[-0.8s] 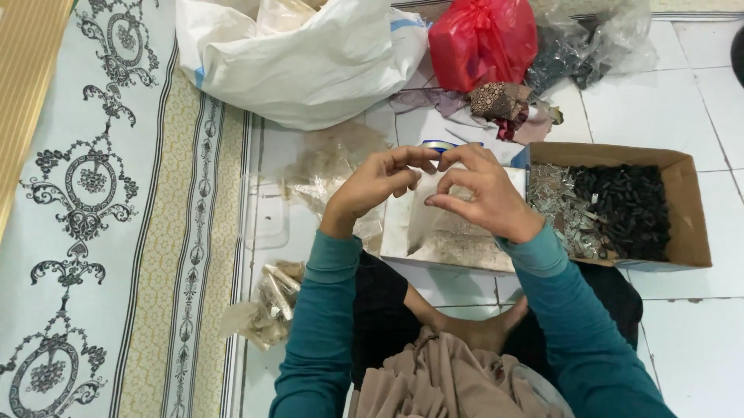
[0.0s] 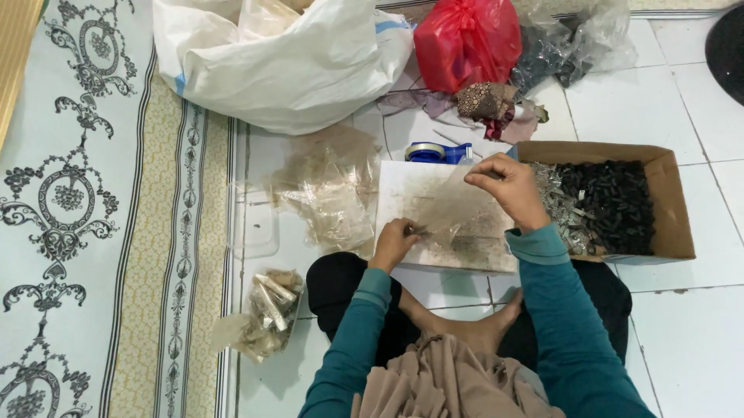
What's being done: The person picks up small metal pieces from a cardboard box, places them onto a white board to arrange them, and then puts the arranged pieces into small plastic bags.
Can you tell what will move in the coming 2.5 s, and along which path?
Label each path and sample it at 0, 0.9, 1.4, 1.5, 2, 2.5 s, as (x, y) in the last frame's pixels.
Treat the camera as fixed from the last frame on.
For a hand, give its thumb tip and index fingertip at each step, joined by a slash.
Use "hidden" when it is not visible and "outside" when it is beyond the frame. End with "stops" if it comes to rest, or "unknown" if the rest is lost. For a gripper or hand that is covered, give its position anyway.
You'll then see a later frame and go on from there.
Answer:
small clear plastic bag with metal pieces: (453, 203) (467, 188) (459, 191) (459, 190) (450, 199) (431, 198)
left hand: (419, 240)/(414, 228) (419, 233)/(412, 225) (420, 240)/(420, 236) (417, 236)/(424, 232) (438, 254)/(436, 245) (394, 191)/(405, 168)
right hand: (467, 181)/(472, 174) (507, 149)/(514, 141) (483, 148)/(490, 142) (485, 147)/(490, 142) (464, 174)/(466, 134) (455, 221)/(445, 194)

